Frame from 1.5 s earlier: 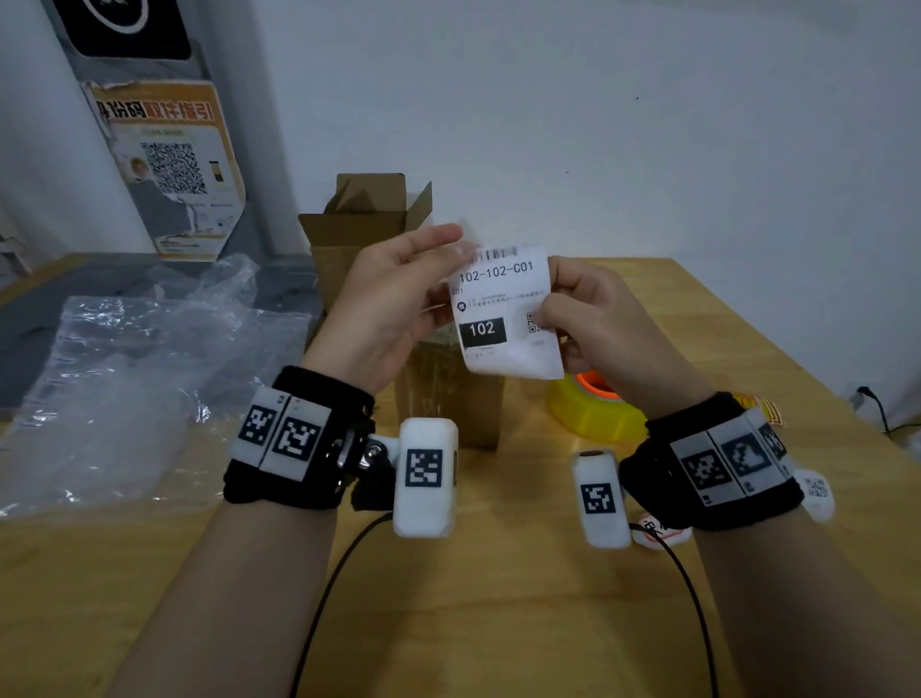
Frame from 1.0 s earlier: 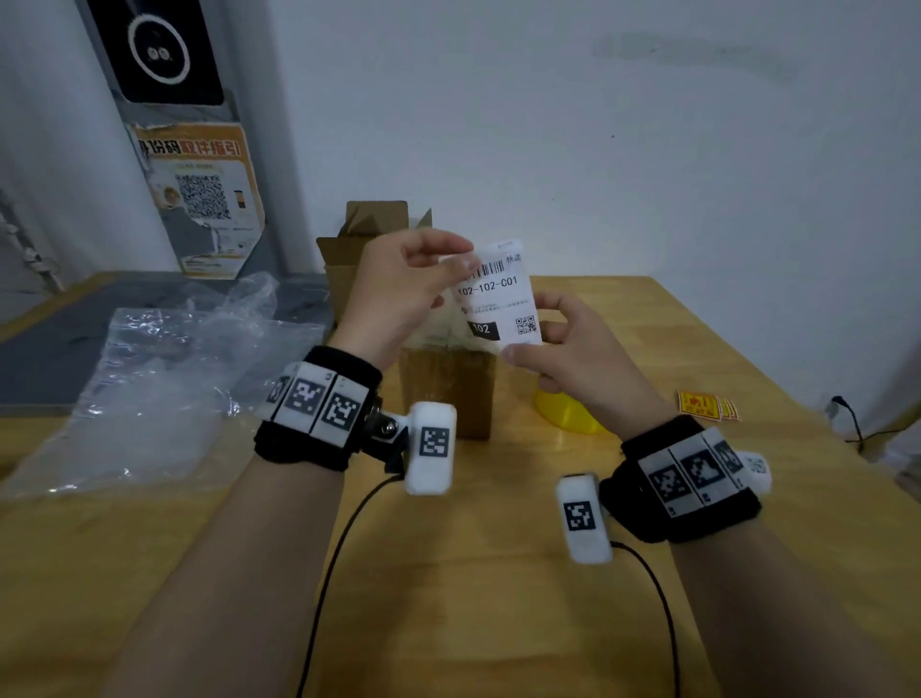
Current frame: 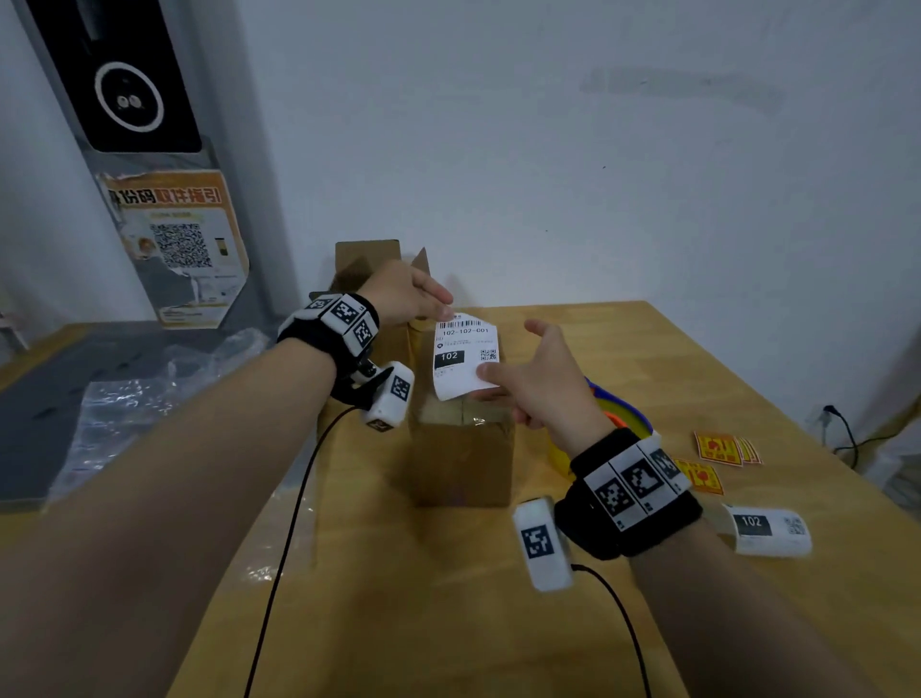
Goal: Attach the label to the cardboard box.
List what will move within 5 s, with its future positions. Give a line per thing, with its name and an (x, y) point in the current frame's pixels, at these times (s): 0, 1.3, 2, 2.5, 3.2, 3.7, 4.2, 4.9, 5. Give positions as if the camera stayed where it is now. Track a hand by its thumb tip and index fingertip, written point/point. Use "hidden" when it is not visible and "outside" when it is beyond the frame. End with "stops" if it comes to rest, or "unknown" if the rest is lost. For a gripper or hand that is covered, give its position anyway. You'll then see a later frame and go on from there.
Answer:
white shipping label: (466, 355) (461, 365) (478, 406) (485, 425) stops
left hand: (454, 316)/(452, 303) (455, 338)/(448, 323) (455, 373)/(444, 354) (459, 386)/(443, 361) (470, 384)/(478, 377) (494, 410)/(483, 377) (494, 458)/(465, 377) (490, 459)/(473, 376) (484, 455)/(469, 371)
right hand: (482, 365)/(526, 322) (478, 368)/(485, 342) (504, 403)/(520, 369) (496, 368)/(464, 384) (509, 365)/(478, 377) (481, 406)/(481, 392) (503, 454)/(492, 388) (497, 463)/(478, 381) (494, 455)/(475, 378)

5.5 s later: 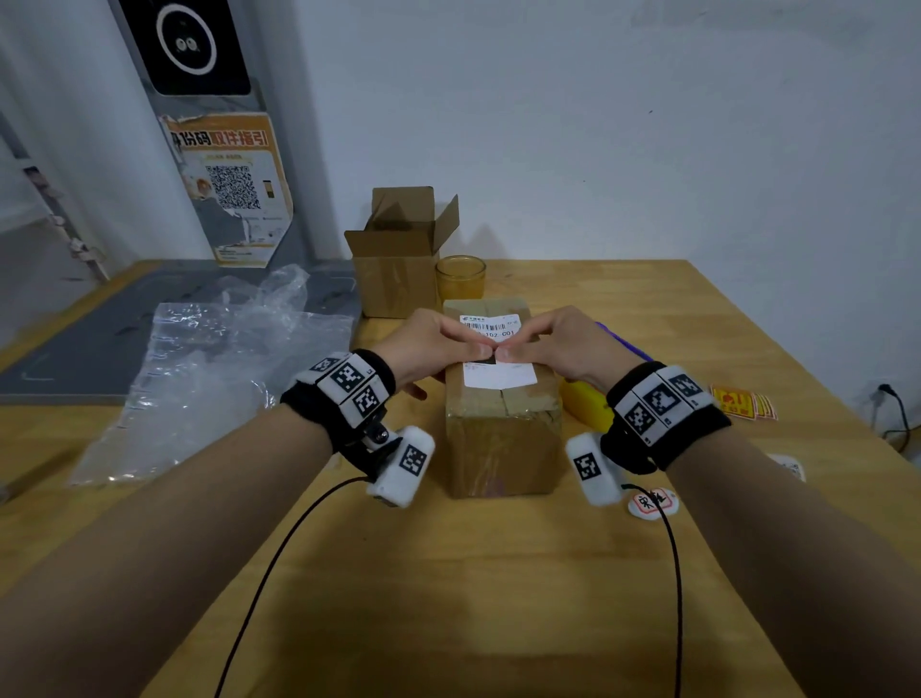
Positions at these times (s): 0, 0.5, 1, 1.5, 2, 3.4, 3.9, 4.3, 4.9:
white shipping label: (495, 351) (497, 351) (496, 351) (515, 357) (481, 326) (463, 315) stops
taped cardboard box: (502, 407) (502, 407) (502, 407) (505, 423) (465, 379) (457, 359) stops
left hand: (494, 350)/(496, 344) (489, 389)/(481, 313) (477, 377)/(469, 321) (589, 429)/(517, 378) (433, 378)/(488, 326) (655, 331)/(702, 335) (653, 337)/(696, 343) (654, 345)/(697, 353) (673, 325)/(681, 315)
right hand: (502, 349)/(505, 349) (505, 382)/(497, 313) (519, 355)/(520, 308) (555, 388)/(560, 404) (564, 336)/(564, 351) (693, 438)/(701, 421) (694, 440)/(698, 423) (694, 439)/(708, 427) (690, 359)/(701, 368)

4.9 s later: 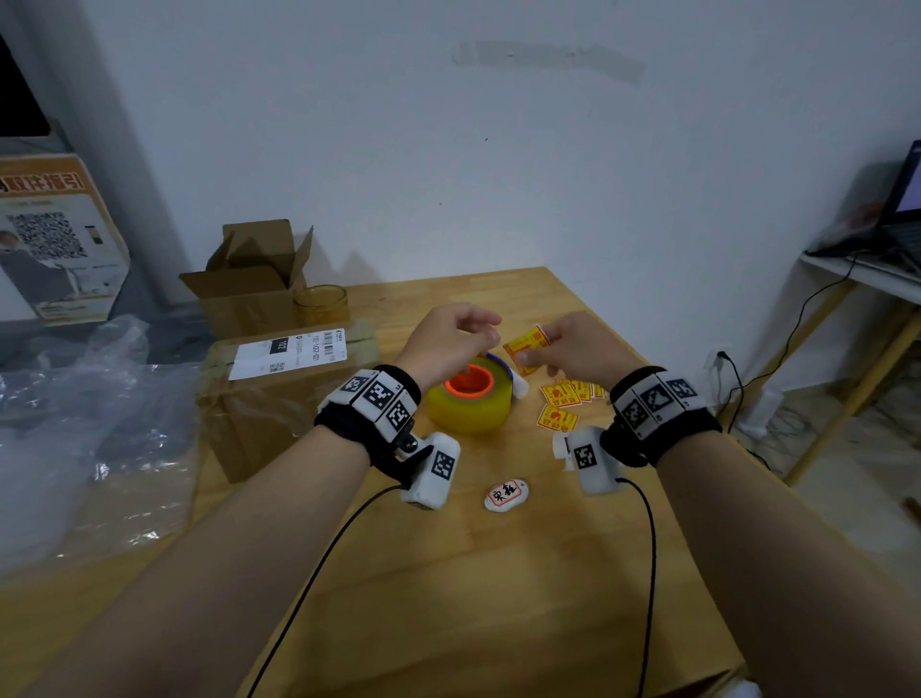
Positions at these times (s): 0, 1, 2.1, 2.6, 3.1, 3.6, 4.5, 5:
yellow and red fragile sticker: (525, 345) (324, 310) (330, 307) (325, 306) (338, 309) (388, 293) (524, 293) (450, 319)
small white sticker backing paper: hidden hidden hidden hidden (312, 314) (303, 315) (560, 420) hidden
left hand: (496, 331)/(502, 321) (309, 305)/(309, 304) (319, 309)/(341, 313) (319, 304)/(339, 314) (308, 302)/(325, 330) (283, 303)/(304, 324) (535, 398)/(555, 396) (451, 326)/(438, 311)
right hand: (519, 359)/(530, 366) (326, 309)/(326, 302) (337, 307)/(338, 305) (325, 308)/(333, 311) (353, 299)/(351, 307) (412, 280)/(408, 292) (556, 282)/(551, 294) (469, 304)/(471, 273)

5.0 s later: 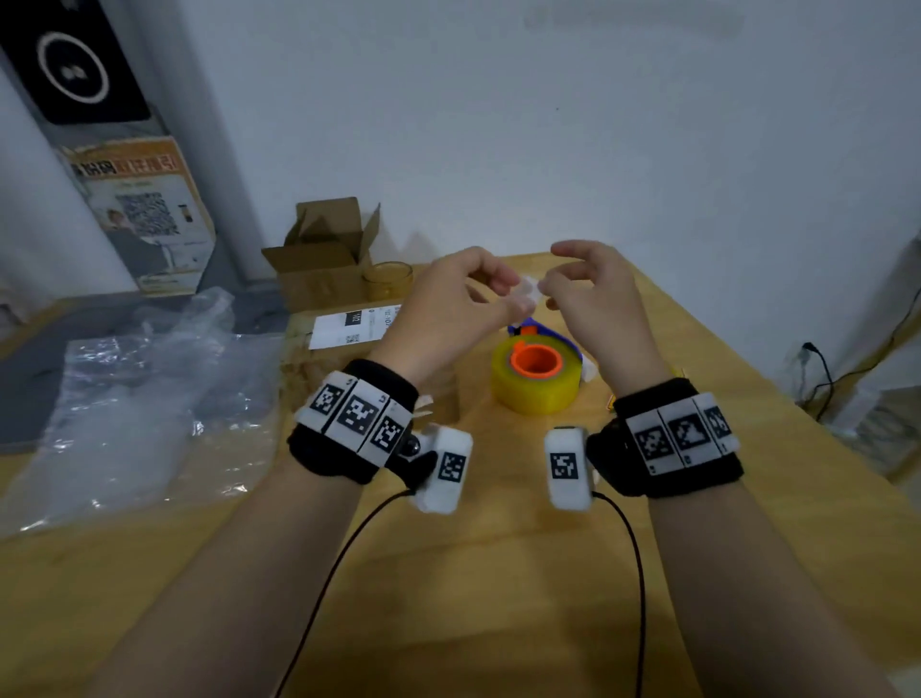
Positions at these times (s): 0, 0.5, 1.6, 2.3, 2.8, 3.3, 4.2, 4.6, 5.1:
yellow and red fragile sticker: (527, 294) (393, 336) (368, 380) stops
left hand: (530, 300)/(517, 285) (381, 327)/(373, 320) (351, 375)/(345, 349) (348, 359)/(339, 339) (348, 358)/(339, 340) (347, 357)/(339, 340) (347, 357)/(338, 339) (354, 357)/(339, 340) (360, 366)/(337, 342)
right hand: (546, 278)/(550, 246) (393, 308)/(409, 304) (387, 384)/(388, 380) (386, 379)/(388, 376) (386, 379)/(387, 376) (384, 378)/(386, 378) (366, 353)/(380, 332) (376, 358)/(379, 334) (377, 359)/(387, 337)

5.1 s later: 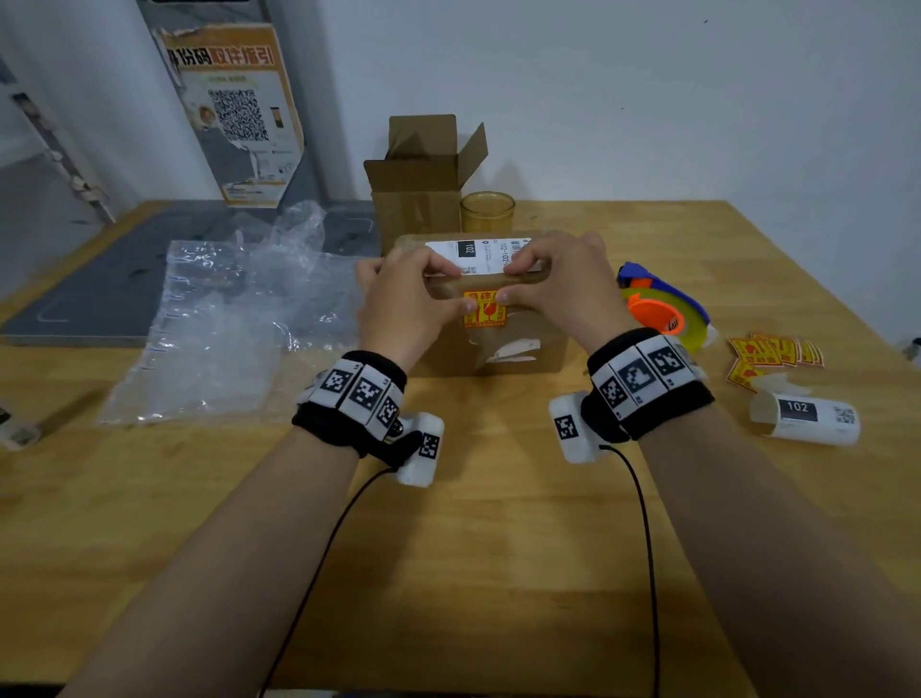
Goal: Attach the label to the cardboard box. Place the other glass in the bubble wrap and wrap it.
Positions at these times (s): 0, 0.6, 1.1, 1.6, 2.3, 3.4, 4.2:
white shipping label: (479, 256) (479, 256) (479, 256) (489, 257) (513, 268) (632, 134) (618, 164)
taped cardboard box: (481, 308) (481, 308) (481, 309) (489, 315) (507, 326) (632, 176) (615, 193)
yellow and red fragile sticker: (485, 308) (484, 305) (484, 309) (516, 306) (560, 292) hidden hidden
left hand: (476, 299)/(455, 269) (488, 314)/(452, 274) (476, 297)/(452, 272) (460, 302)/(461, 281) (453, 286)/(440, 286) (606, 169)/(600, 171) (519, 170)/(541, 189)
right hand: (494, 294)/(509, 270) (482, 327)/(514, 265) (485, 306)/(516, 271) (543, 282)/(538, 257) (507, 309)/(528, 310) (668, 168)/(658, 159) (551, 178)/(536, 180)

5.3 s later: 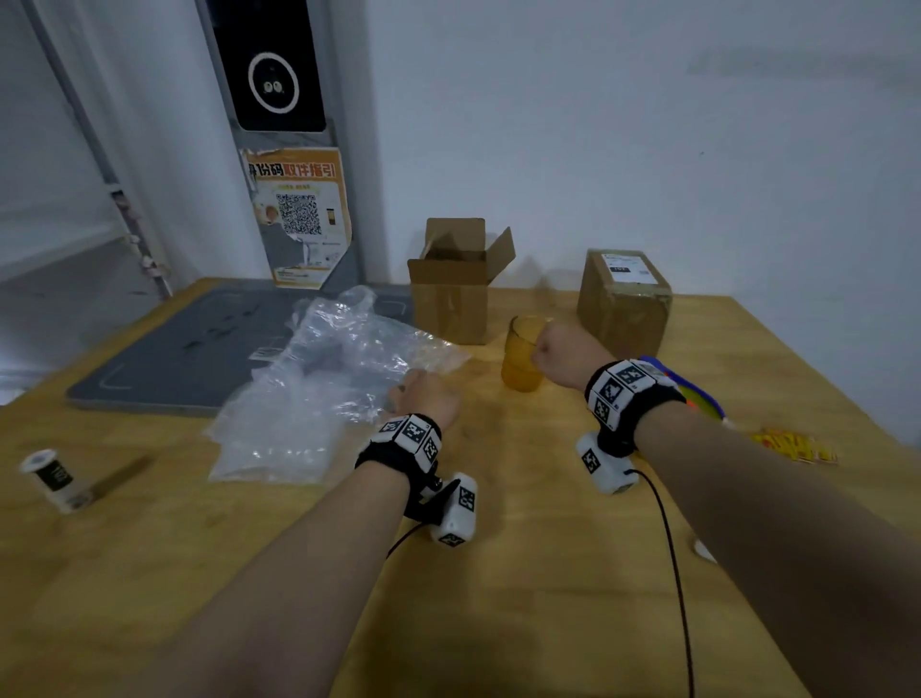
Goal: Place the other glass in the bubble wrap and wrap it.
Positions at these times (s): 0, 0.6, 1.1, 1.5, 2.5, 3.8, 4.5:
amber drinking glass: (525, 353) (618, 365) (646, 311) (606, 393) (644, 377) (618, 345) (599, 353)
clear bubble wrap sheet: (360, 371) (516, 318) (500, 396) (506, 409) (502, 405) (534, 409) (577, 454)
left hand: (442, 397)/(432, 379) (507, 320)/(498, 308) (453, 397)/(404, 388) (551, 451)/(541, 426) (522, 425)/(520, 431) (469, 409)/(452, 410) (510, 417)/(487, 411)
right hand: (545, 357)/(556, 370) (628, 346)/(630, 354) (662, 298)/(663, 302) (616, 358)/(618, 361) (655, 341)/(652, 348) (639, 318)/(633, 326) (618, 330)/(615, 331)

